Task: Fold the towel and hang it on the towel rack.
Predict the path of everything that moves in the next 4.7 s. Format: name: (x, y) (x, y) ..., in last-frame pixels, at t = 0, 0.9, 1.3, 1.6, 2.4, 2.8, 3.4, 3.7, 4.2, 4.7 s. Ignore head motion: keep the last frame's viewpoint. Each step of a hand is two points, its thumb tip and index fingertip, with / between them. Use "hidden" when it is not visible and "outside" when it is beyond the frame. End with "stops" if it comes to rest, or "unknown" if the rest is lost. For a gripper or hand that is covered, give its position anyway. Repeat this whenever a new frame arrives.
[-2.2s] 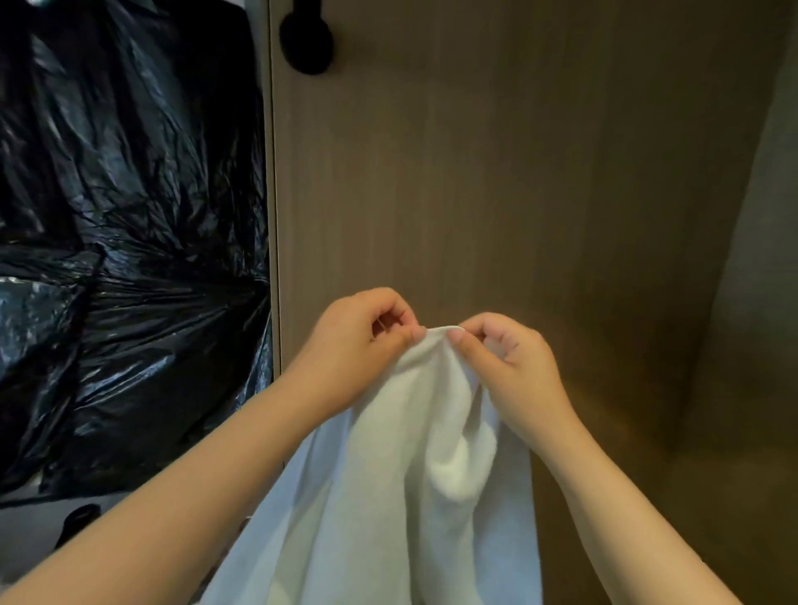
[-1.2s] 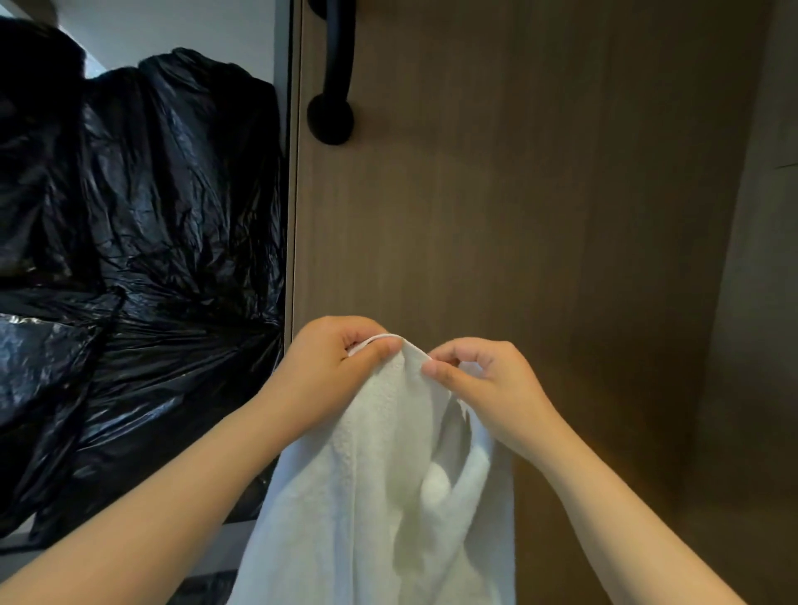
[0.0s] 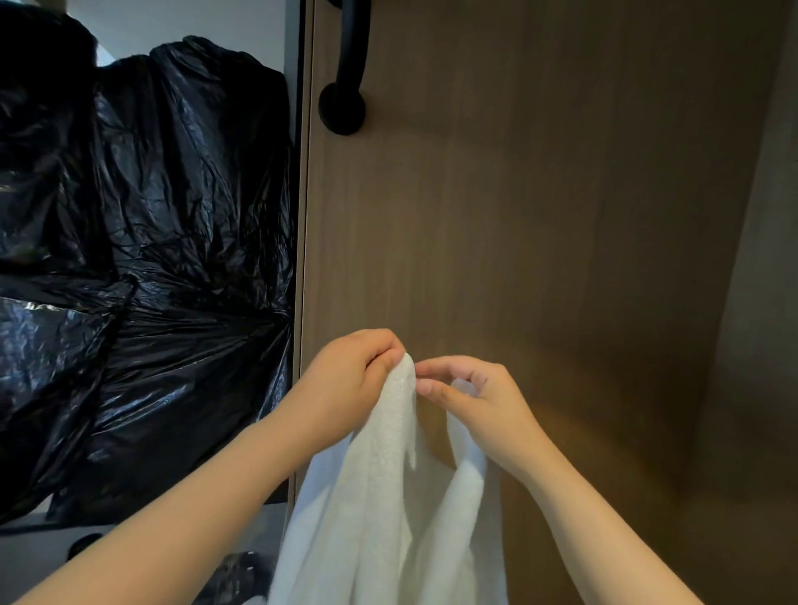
white towel: (389, 499) (426, 479) (386, 510) (391, 499) (397, 508) (378, 553) (394, 537) (394, 567) stops
left hand: (395, 348)/(400, 370) (362, 388)/(360, 404) (387, 359)/(386, 369) (388, 378)/(370, 388) (340, 365)/(341, 385) (358, 406)/(360, 427) (354, 387)/(368, 396) (369, 437)/(384, 452) (366, 436)/(375, 462) (371, 428)/(398, 442)
right hand: (418, 381)/(408, 375) (474, 336)/(470, 349) (412, 392)/(404, 366) (428, 360)/(430, 374) (485, 381)/(491, 361) (429, 433)/(432, 405) (405, 405)/(412, 396) (404, 455)/(406, 451) (424, 433)/(424, 457) (386, 435)/(397, 448)

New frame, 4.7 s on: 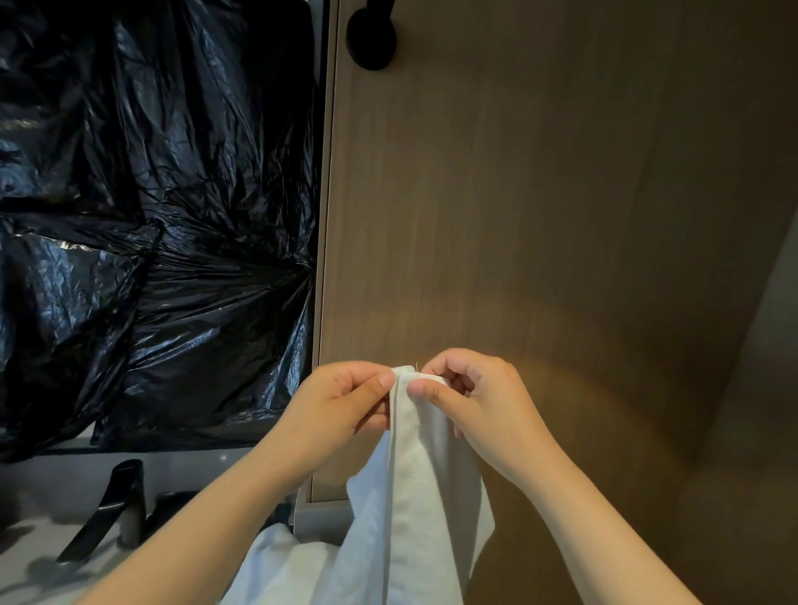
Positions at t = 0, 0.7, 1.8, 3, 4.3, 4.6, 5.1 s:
white towel: (414, 499) (402, 507) (376, 468) (389, 489) (376, 574) (363, 595) (364, 595)
left hand: (391, 372)/(417, 387) (383, 378)/(407, 386) (371, 318)/(372, 340) (385, 316)/(392, 324) (343, 411)/(342, 423) (318, 437)/(320, 447) (298, 446)/(299, 454)
right hand: (406, 379)/(417, 392) (393, 379)/(403, 387) (397, 357)/(392, 369) (440, 417)/(443, 422) (449, 588)/(437, 560) outside outside

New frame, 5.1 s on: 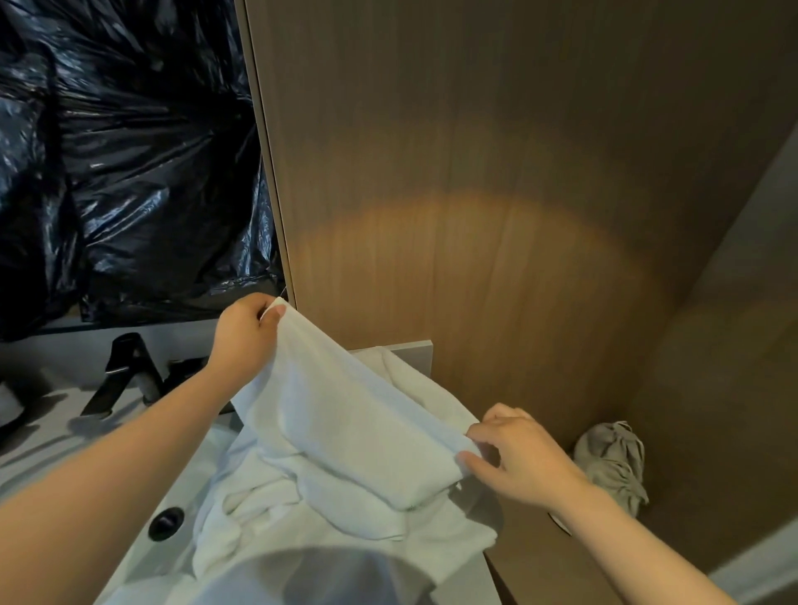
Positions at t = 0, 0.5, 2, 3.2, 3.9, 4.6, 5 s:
white towel: (352, 418) (382, 329) (340, 421) (379, 400) (425, 342) (428, 403) (422, 396)
left hand: (275, 302)/(279, 310) (240, 193)/(246, 195) (363, 324)/(368, 322) (362, 383)/(352, 405) (330, 322)/(293, 360) (330, 368)/(283, 385) (319, 384)/(309, 397)
right hand: (461, 454)/(489, 466) (542, 272)/(539, 270) (403, 333)/(392, 318) (429, 287)/(417, 308) (504, 141)/(493, 159) (522, 219)/(512, 232) (513, 214)/(503, 224)

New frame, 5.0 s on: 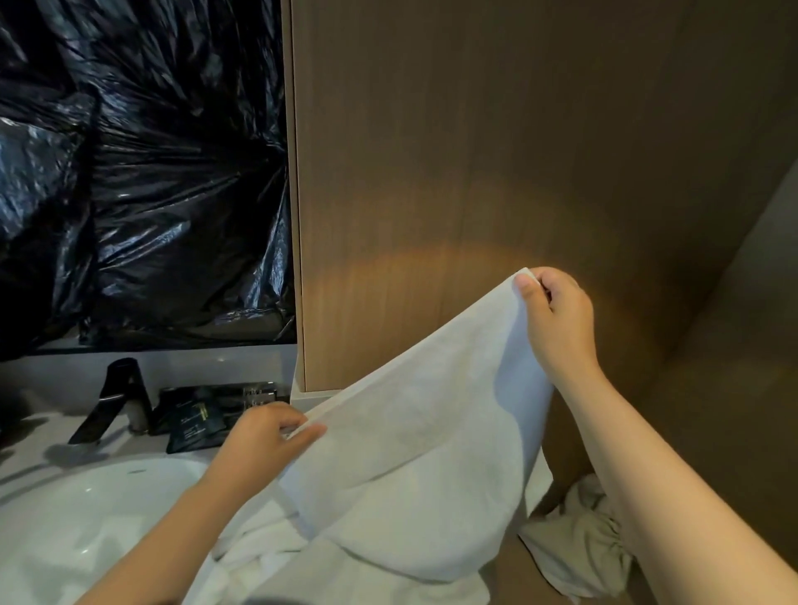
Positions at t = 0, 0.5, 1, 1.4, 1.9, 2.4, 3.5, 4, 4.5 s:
white towel: (430, 443) (420, 442) (399, 400) (402, 339) (399, 355) (391, 395) (372, 454) (371, 450) (395, 421)
left hand: (325, 424)/(314, 438) (287, 407)/(245, 437) (249, 288)/(242, 307) (249, 194)/(238, 197) (266, 199)/(255, 206) (321, 256)/(318, 267) (354, 442)/(346, 420) (359, 441)/(355, 446) (347, 423)/(335, 444)
right hand: (524, 273)/(514, 281) (527, 266)/(518, 275) (550, 227)/(538, 246) (591, 203)/(570, 232) (577, 236)/(564, 254) (544, 296)/(550, 292) (412, 410)/(405, 421) (405, 390)/(397, 408) (446, 331)/(440, 346)

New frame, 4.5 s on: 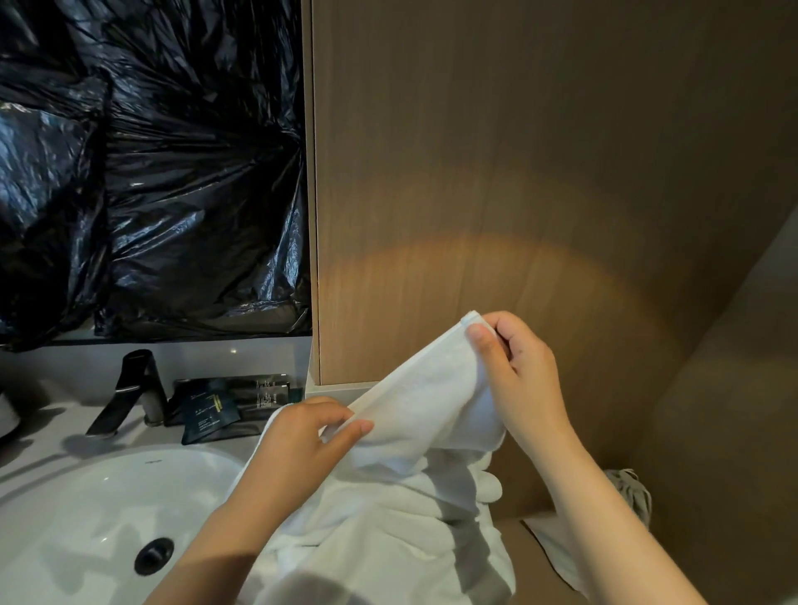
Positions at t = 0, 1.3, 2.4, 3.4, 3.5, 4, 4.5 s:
white towel: (418, 418) (510, 348) (439, 349) (452, 396) (444, 402) (423, 446) (422, 454)
left hand: (367, 419)/(355, 440) (324, 274)/(310, 296) (300, 199)/(295, 203) (398, 270)/(388, 257) (399, 288)/(392, 274) (415, 341)/(413, 344) (410, 338)/(418, 346)
right hand: (472, 325)/(465, 340) (681, 167)/(658, 195) (638, 221)/(622, 254) (563, 277)/(550, 306) (535, 298)/(527, 325) (453, 353)/(455, 361) (456, 364)/(446, 331)

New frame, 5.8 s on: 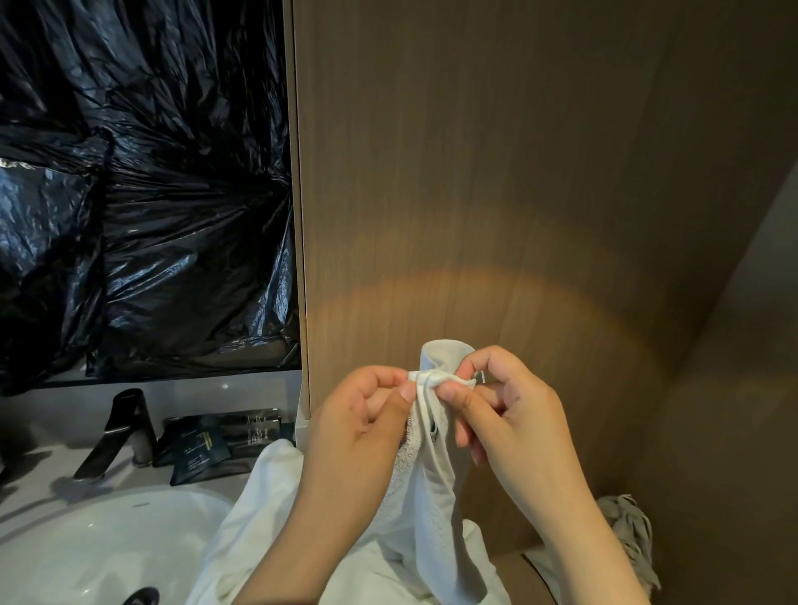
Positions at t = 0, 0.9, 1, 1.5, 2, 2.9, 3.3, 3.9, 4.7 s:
white towel: (424, 480) (395, 446) (385, 421) (393, 378) (397, 393) (416, 399) (424, 391) (420, 426) (387, 458)
left hand: (411, 383)/(419, 382) (362, 333)/(368, 314) (343, 301)/(349, 284) (320, 228)/(322, 206) (362, 256)/(365, 237) (368, 331)/(353, 376) (373, 350)/(351, 392) (362, 443)/(354, 437) (272, 414)/(268, 433)
right hand: (444, 382)/(451, 387) (473, 379)/(486, 382) (487, 371)/(501, 376) (492, 264)/(509, 279) (466, 273)/(472, 223) (379, 230)/(392, 251) (411, 187)/(422, 214) (441, 220)/(446, 241) (510, 274)/(505, 309)

